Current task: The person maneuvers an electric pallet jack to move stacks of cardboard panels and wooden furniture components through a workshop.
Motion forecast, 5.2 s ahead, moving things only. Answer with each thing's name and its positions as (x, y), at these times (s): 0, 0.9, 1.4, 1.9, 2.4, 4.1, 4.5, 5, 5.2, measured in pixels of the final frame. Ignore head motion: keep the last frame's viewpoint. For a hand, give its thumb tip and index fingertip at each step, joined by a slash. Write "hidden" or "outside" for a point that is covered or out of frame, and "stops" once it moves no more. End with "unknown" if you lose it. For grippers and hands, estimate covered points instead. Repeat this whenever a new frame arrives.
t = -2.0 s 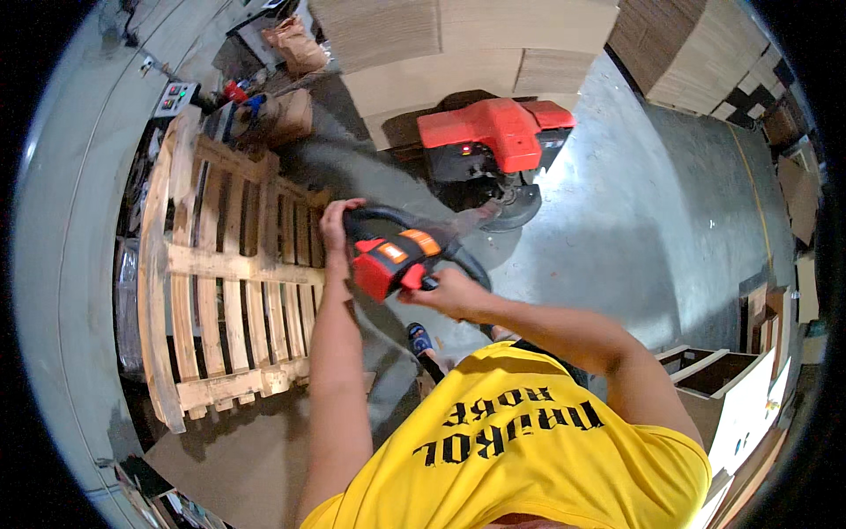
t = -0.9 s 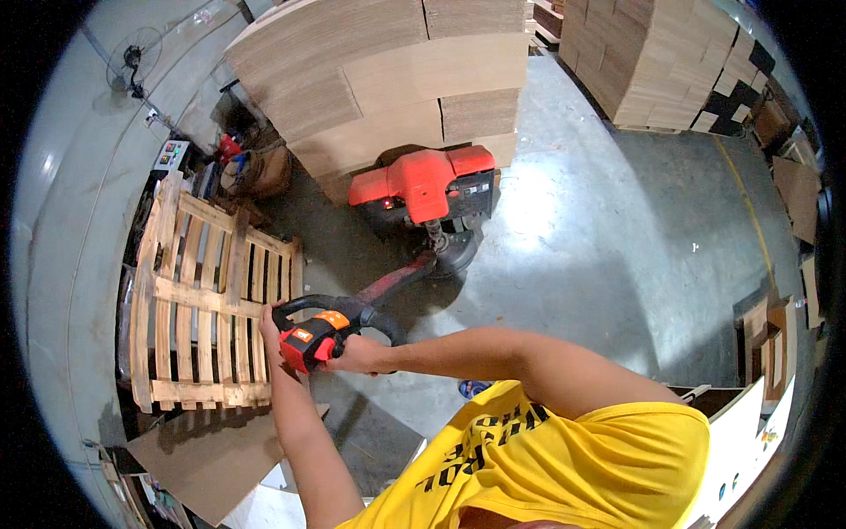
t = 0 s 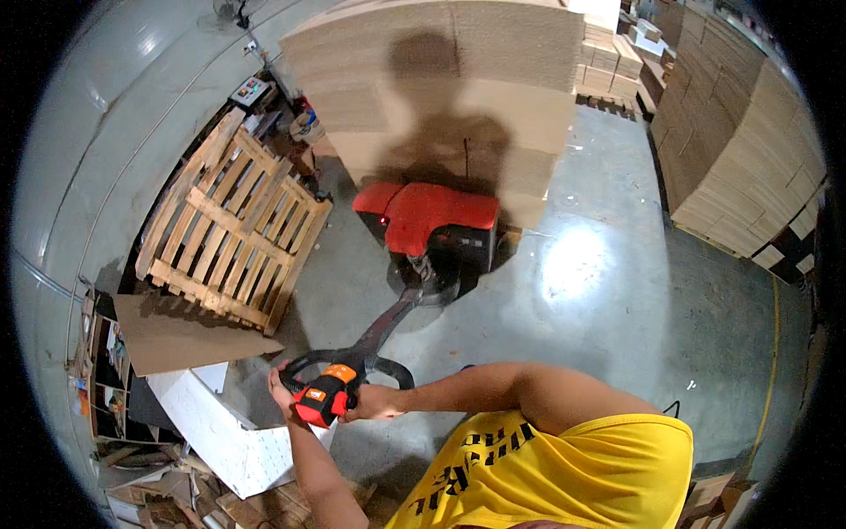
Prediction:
red and black electric pallet jack: (420, 241) (442, 284) (478, 300) (505, 321) (536, 334) (543, 388) (533, 385) (527, 374) (519, 377)
pallet stacked with brown cardboard panels: (436, 106) (460, 120) (489, 133) (510, 148) (531, 163) (547, 231) (529, 224) (521, 223) (503, 225)
left hand: (274, 368)/(284, 368) (352, 467)/(358, 456) (415, 489)/(417, 478) (460, 511)/(461, 498) (515, 518)/(511, 508) (390, 512)/(383, 509) (378, 498)/(369, 490) (366, 454)/(364, 441) (371, 440)/(375, 429)
right hand: (343, 423)/(363, 418) (468, 476)/(459, 464) (528, 467)/(530, 450) (568, 472)/(566, 457) (610, 470)/(601, 462) outside outside (443, 514)/(470, 514) (446, 502)/(475, 506)

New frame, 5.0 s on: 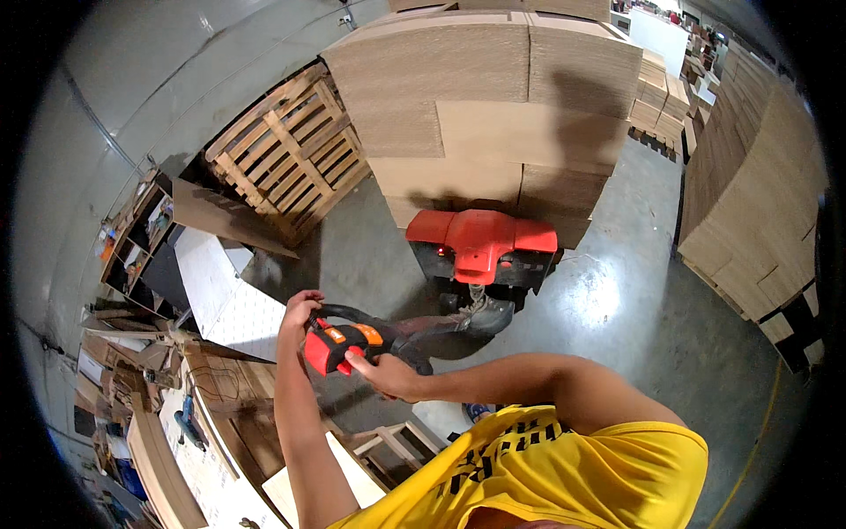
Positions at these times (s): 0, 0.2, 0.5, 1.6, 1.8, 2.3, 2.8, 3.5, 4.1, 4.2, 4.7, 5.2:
red and black electric pallet jack: (478, 262) (469, 258) (475, 249) (556, 212) (560, 213) (553, 209) (548, 192) (531, 164) (517, 159) (513, 156) (504, 145) (505, 144)
pallet stacked with brown cardboard panels: (484, 119) (468, 113) (477, 106) (559, 81) (567, 77) (556, 76) (554, 70) (537, 71) (536, 74) (533, 68) (528, 59) (531, 60)
left hand: (318, 306)/(322, 296) (329, 296)/(336, 290) (345, 276)/(349, 274) (457, 308)/(459, 311) (441, 317)/(443, 325) (422, 318)/(425, 323) (439, 292)/(443, 292) (483, 269)/(481, 261) (463, 264)/(461, 267) (463, 260)/(461, 261) (447, 239)/(446, 242) (438, 229)/(439, 235)
right hand: (351, 356)/(377, 386) (359, 340)/(386, 372) (372, 325)/(395, 356) (555, 289)/(546, 294) (558, 293)/(550, 302) (555, 282)/(547, 297) (556, 245)/(552, 260) (564, 201)/(557, 212) (553, 199)/(553, 210) (548, 197)/(549, 208) (528, 177)/(529, 191) (523, 174)/(524, 187)

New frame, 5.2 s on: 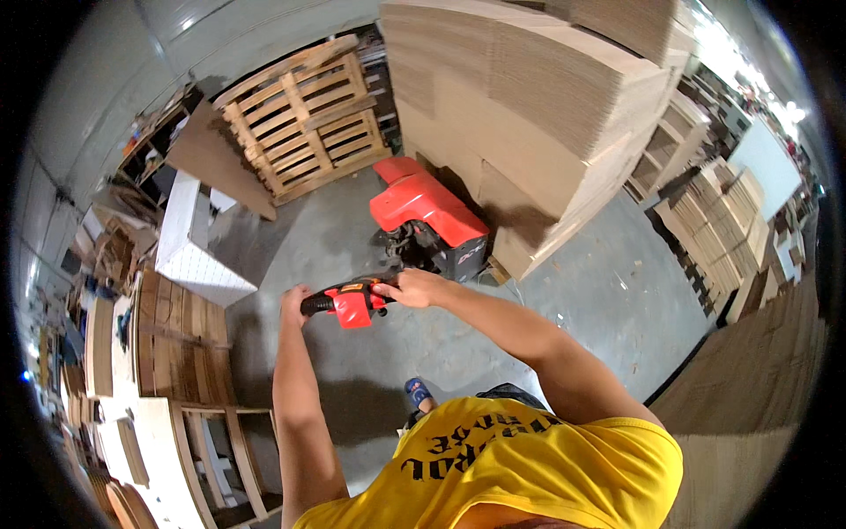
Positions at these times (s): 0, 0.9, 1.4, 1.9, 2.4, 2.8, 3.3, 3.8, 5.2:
red and black electric pallet jack: (423, 225) (420, 236) (381, 234) (351, 204) (306, 159) (293, 142) (300, 130) (300, 122) (307, 129)
pallet stacked with brown cardboard panels: (529, 116) (531, 139) (475, 129) (413, 114) (342, 83) (318, 73) (327, 66) (330, 53) (343, 63)
left hand: (302, 288)/(304, 292) (313, 286)/(311, 286) (320, 275)/(320, 278) (313, 251)/(311, 258) (275, 156)/(277, 164) (300, 124)/(301, 130) (304, 128)/(304, 132) (309, 116)/(310, 121) (309, 116)/(310, 124)
right hand: (374, 291)/(394, 295) (373, 286)/(397, 292) (387, 272)/(413, 279) (377, 262)/(385, 265) (257, 198)/(266, 212) (274, 168)/(272, 179) (267, 169)/(266, 175) (269, 150)/(269, 158) (258, 147)/(267, 153)

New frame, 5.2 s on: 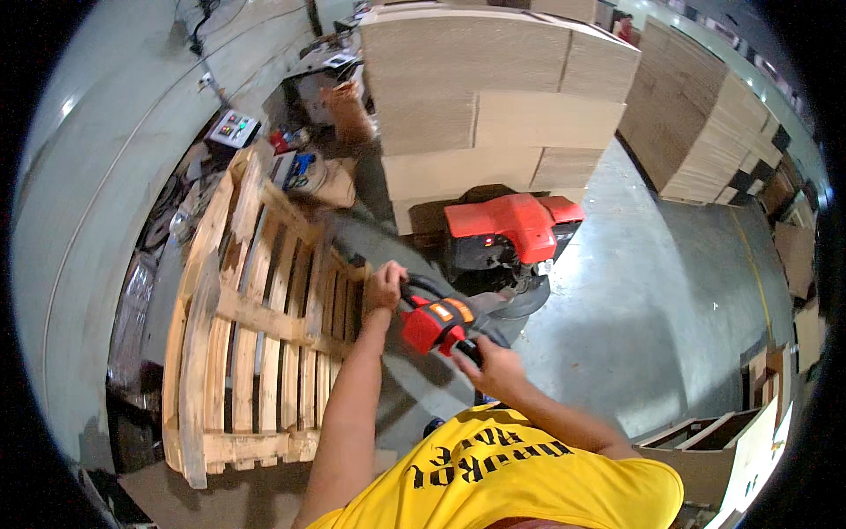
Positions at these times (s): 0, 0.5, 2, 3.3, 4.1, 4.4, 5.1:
red and black electric pallet jack: (510, 243) (474, 229) (465, 211) hidden hidden (489, 218) (485, 228)
left hand: (398, 264)/(404, 275) (462, 220)/(456, 230) (262, 101)/(274, 82) (255, 108)/(261, 87) (267, 115)/(268, 97) (309, 146)/(339, 127) (354, 255)/(509, 263)
right hand: (462, 357)/(477, 346) (575, 291)/(565, 292) (553, 201)/(557, 213) unknown

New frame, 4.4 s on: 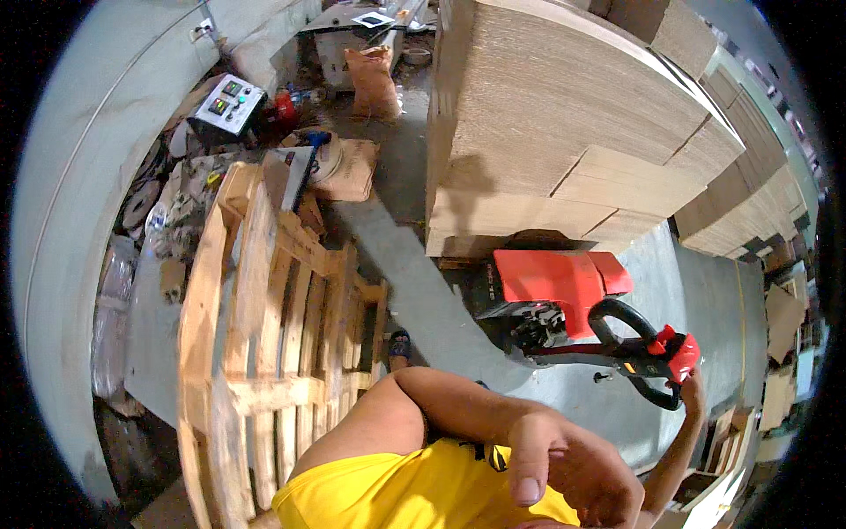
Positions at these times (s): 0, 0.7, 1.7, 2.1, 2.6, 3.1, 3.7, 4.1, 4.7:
red and black electric pallet jack: (553, 296) (559, 329) (576, 378) (592, 374) (598, 381) (601, 381) (608, 378) (618, 374) (624, 363)
right hand: (685, 366)/(678, 363) (678, 347)/(666, 342) (538, 478)/(548, 475) (521, 486)/(530, 478) (504, 515)/(525, 472) (505, 513)/(533, 461) (505, 522)/(535, 463) (515, 527)/(543, 468) outside/(557, 476)

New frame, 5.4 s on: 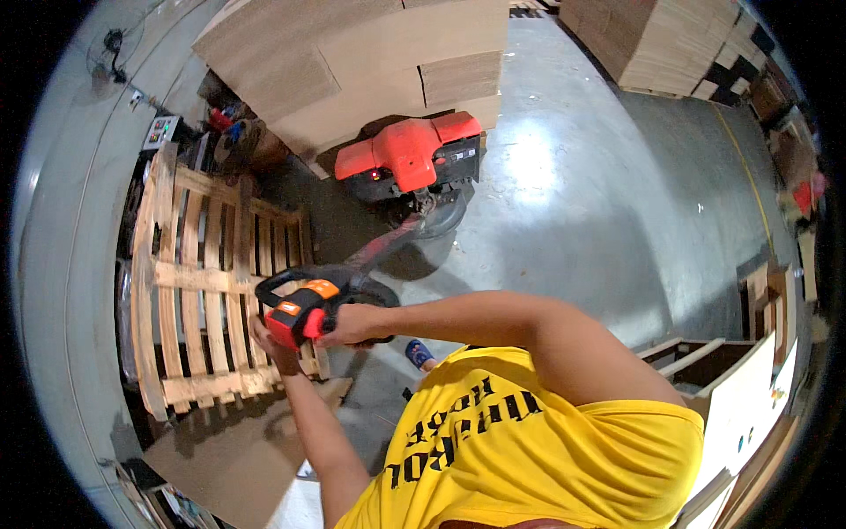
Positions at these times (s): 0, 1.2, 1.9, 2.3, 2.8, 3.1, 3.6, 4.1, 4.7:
red and black electric pallet jack: (412, 168) (436, 268) (478, 268) (559, 304) (621, 328) (649, 335) (687, 358) (711, 320) (697, 296)
left hand: (255, 316)/(259, 306) (525, 423)/(522, 419) (581, 401)/(579, 397) (618, 348)/(613, 350) (655, 326)/(650, 333) (689, 369)/(683, 377) (702, 401)/(696, 420) (721, 391)/(714, 412) (711, 408)/(704, 426)
right hand: (315, 348)/(357, 344) (382, 478)/(409, 466) (533, 491)/(554, 459) (607, 462)/(613, 430) (654, 459)/(648, 440) (653, 463)/(655, 432) (702, 414)/(698, 382) (744, 350)/(730, 329) (750, 255)/(729, 248)

